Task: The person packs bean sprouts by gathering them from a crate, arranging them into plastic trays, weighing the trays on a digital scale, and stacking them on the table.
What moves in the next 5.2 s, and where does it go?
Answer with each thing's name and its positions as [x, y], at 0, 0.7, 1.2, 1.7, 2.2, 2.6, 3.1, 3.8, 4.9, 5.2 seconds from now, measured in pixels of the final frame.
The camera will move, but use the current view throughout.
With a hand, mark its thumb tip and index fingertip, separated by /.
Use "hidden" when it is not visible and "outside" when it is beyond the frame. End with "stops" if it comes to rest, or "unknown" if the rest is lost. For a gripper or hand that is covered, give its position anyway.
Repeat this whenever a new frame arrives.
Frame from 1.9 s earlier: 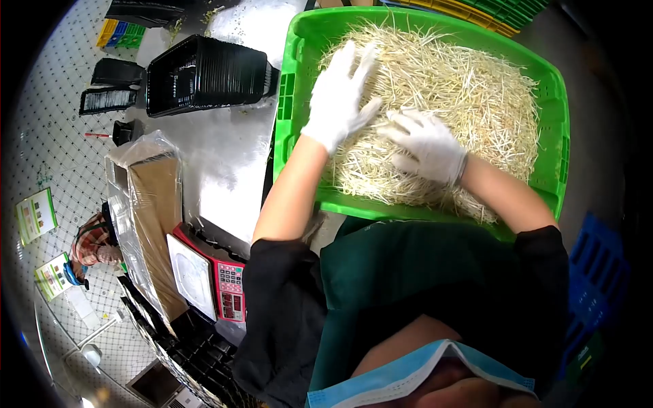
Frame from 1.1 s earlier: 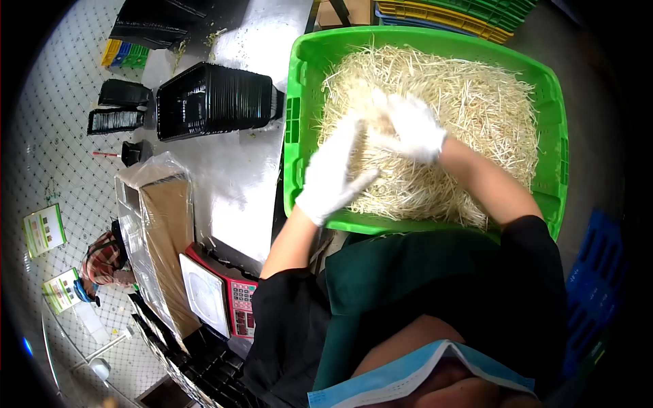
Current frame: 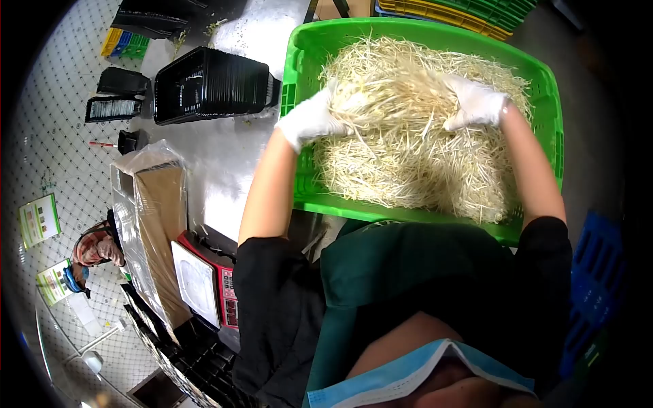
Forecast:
black plastic tray: [184, 87] [184, 87] [184, 87] [184, 87] [197, 84] [133, 119] [272, 203] [342, 186] [194, 284] [198, 282]
bunch of bean sprouts: [390, 100] [350, 104] [386, 109] [380, 99] [379, 95] [380, 101] [419, 95] hidden [187, 289] [192, 280]
left hand: [355, 134]/[337, 83] [337, 129]/[321, 76] [356, 146]/[335, 82] [167, 103]/[143, 94] [168, 102]/[166, 94] [102, 156]/[100, 149] [237, 244]/[230, 208] [298, 238]/[301, 217] [190, 315]/[183, 306] [189, 311]/[187, 307]
right hand: [442, 120]/[434, 76] [453, 75]/[446, 43] [391, 93]/[411, 57] [384, 129]/[388, 65] [381, 122]/[392, 69] [383, 124]/[392, 71] [414, 102]/[421, 67] unknown

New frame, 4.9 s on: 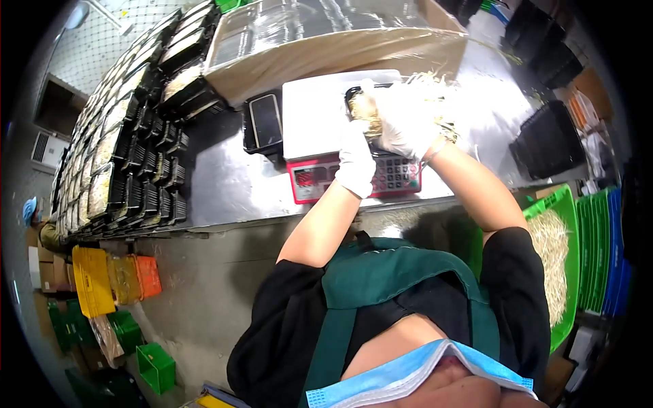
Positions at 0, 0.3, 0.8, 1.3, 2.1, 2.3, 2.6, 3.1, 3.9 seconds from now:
black plastic tray: [393, 117] [362, 114] stops
black plastic tray: [559, 137] [559, 137] [559, 137] [561, 136] [463, 95] [463, 95] [458, 95] [458, 97] [461, 103]
bunch of bean sprouts: [403, 112] [372, 107] [366, 113] [373, 111] [367, 112] stops
left hand: [365, 119]/[354, 99] [325, 106]/[312, 98] [375, 103]/[376, 91] [387, 115]/[374, 90] [327, 126]/[301, 107] [308, 140]/[292, 126] [300, 141]/[288, 123] [291, 149]/[273, 135] [300, 140]/[293, 131]
right hand: [370, 122]/[369, 93] [328, 119]/[330, 97] [389, 117]/[370, 89] [561, 137]/[568, 137] [481, 139]/[487, 118] [472, 171]/[479, 168] [474, 93]/[475, 93] [434, 100]/[431, 98] [473, 142]/[485, 147]

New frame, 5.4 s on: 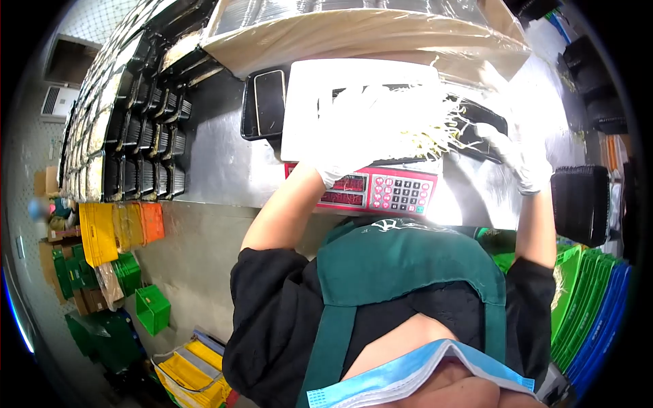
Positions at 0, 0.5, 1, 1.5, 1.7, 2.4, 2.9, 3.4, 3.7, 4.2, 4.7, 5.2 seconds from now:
black plastic tray: [380, 124] [380, 124] [380, 124] [380, 124] [380, 124] [342, 164] [371, 132] [380, 126] [383, 126] [374, 134] [374, 125] [365, 123]
bunch of bean sprouts: [393, 120] [386, 123] [390, 124] [379, 123] [379, 123] [352, 158] [383, 129] [388, 127] [393, 127] [378, 133] [384, 124] [365, 123]
small clump of bean sprouts: hidden [424, 123] [483, 104] [467, 132] [485, 138] stops
left hand: [384, 136]/[383, 101] [392, 124]/[400, 101] [395, 119]/[401, 98] [299, 145]/[272, 113] [307, 155]/[280, 122] [352, 185]/[337, 133] [389, 151]/[375, 106] [387, 145]/[376, 100] [391, 146]/[382, 93] [372, 137]/[366, 102] [396, 149]/[375, 98] [279, 104]/[289, 86]
right hand: [473, 136]/[476, 90] [429, 122]/[419, 81] [483, 121]/[475, 101] [480, 157]/[470, 140] [479, 155]/[482, 123] [360, 99]/[343, 72] [469, 99]/[468, 93] [428, 135]/[417, 109] [510, 122]/[507, 111] [411, 133]/[409, 87] outside [440, 128]/[416, 104]

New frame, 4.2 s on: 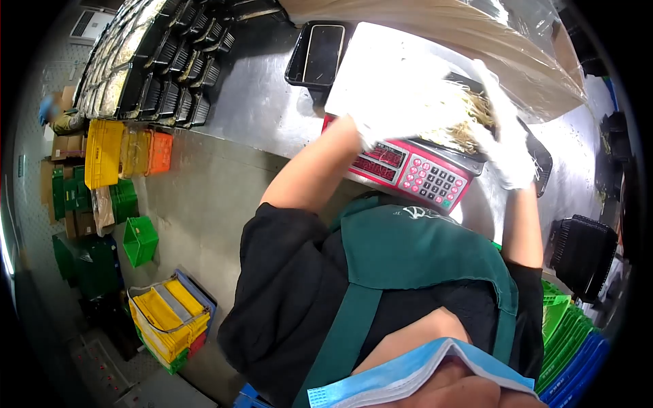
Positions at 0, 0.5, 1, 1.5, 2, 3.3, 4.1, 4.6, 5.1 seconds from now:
black plastic tray: [434, 114] [436, 105] [437, 99] [436, 110] [438, 101] outside hidden hidden hidden
clear plastic lid: hidden hidden [431, 91] [437, 108] [439, 100] outside hidden hidden hidden
bunch of bean sprouts: [439, 114] [446, 108] [437, 99] [436, 110] [438, 101] outside hidden hidden hidden
left hand: [435, 116]/[436, 80] [450, 136]/[444, 81] [363, 46]/[373, 35] [401, 63]/[404, 48] [401, 54]/[397, 36] outside [430, 102]/[445, 75] [492, 348]/[521, 349] [496, 355]/[507, 350]
right hand: [471, 125]/[480, 83] [527, 12]/[532, 3] [505, 131]/[492, 99] [482, 86]/[482, 76] [476, 82]/[478, 68] [465, 147]/[485, 122] [500, 218]/[517, 198] [494, 354]/[511, 348] [486, 354]/[505, 346]

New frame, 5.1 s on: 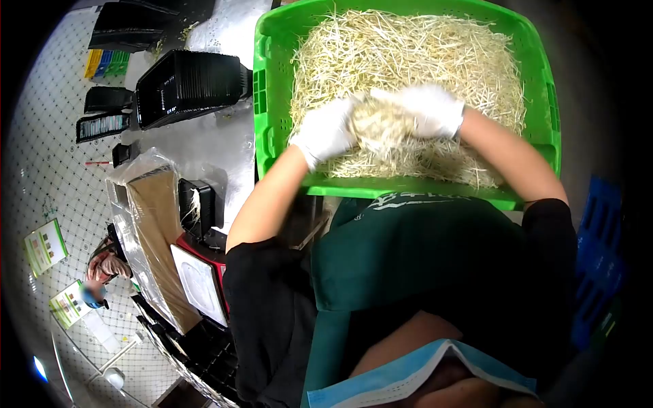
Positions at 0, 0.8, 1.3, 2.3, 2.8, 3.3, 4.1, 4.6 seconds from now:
bunch of bean sprouts: [381, 124] [369, 75] [363, 78] [369, 89] [374, 89] [379, 64] [378, 102] [387, 86]
left hand: [369, 129]/[363, 98] [349, 106]/[344, 71] [342, 102]/[331, 69] [381, 115]/[343, 57] [356, 104]/[334, 58] [342, 122]/[358, 81] [147, 96]/[140, 91] [118, 122]/[116, 126]
right hand: [400, 123]/[373, 93] [412, 99]/[397, 41] [393, 78]/[387, 61] [365, 116]/[374, 67] [393, 101]/[375, 55] [398, 85]/[394, 49] [358, 107]/[370, 46] [366, 95]/[364, 40]

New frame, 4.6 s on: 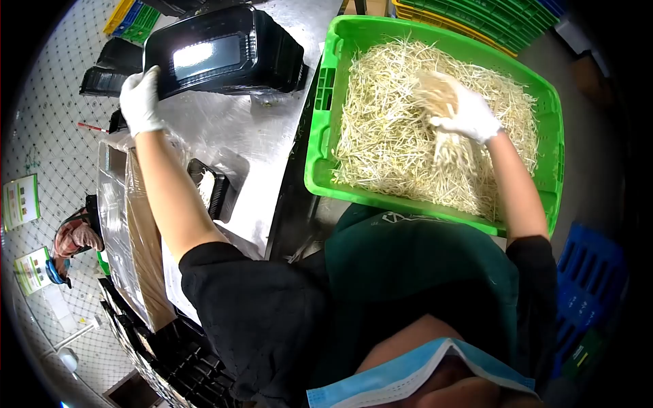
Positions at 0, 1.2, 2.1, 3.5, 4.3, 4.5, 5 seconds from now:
black plastic tray: [202, 53] [353, 154] [188, 268] [172, 309] [170, 299] [176, 290] [172, 294]
bunch of bean sprouts: [447, 120] [435, 140] [178, 286] [170, 311] [169, 298] [175, 284] [171, 288]
left hand: [155, 67]/[149, 72] [311, 191]/[302, 159] [194, 283]/[180, 267] [180, 311]/[173, 306] [165, 305]/[151, 297] [188, 288]/[174, 282] [184, 291]/[171, 287]
right hand: [430, 123]/[435, 74] [439, 160]/[447, 111] [191, 287]/[178, 281] [172, 298]/[154, 291] [148, 280]/[147, 273] [166, 240]/[164, 233] [208, 192]/[203, 185]

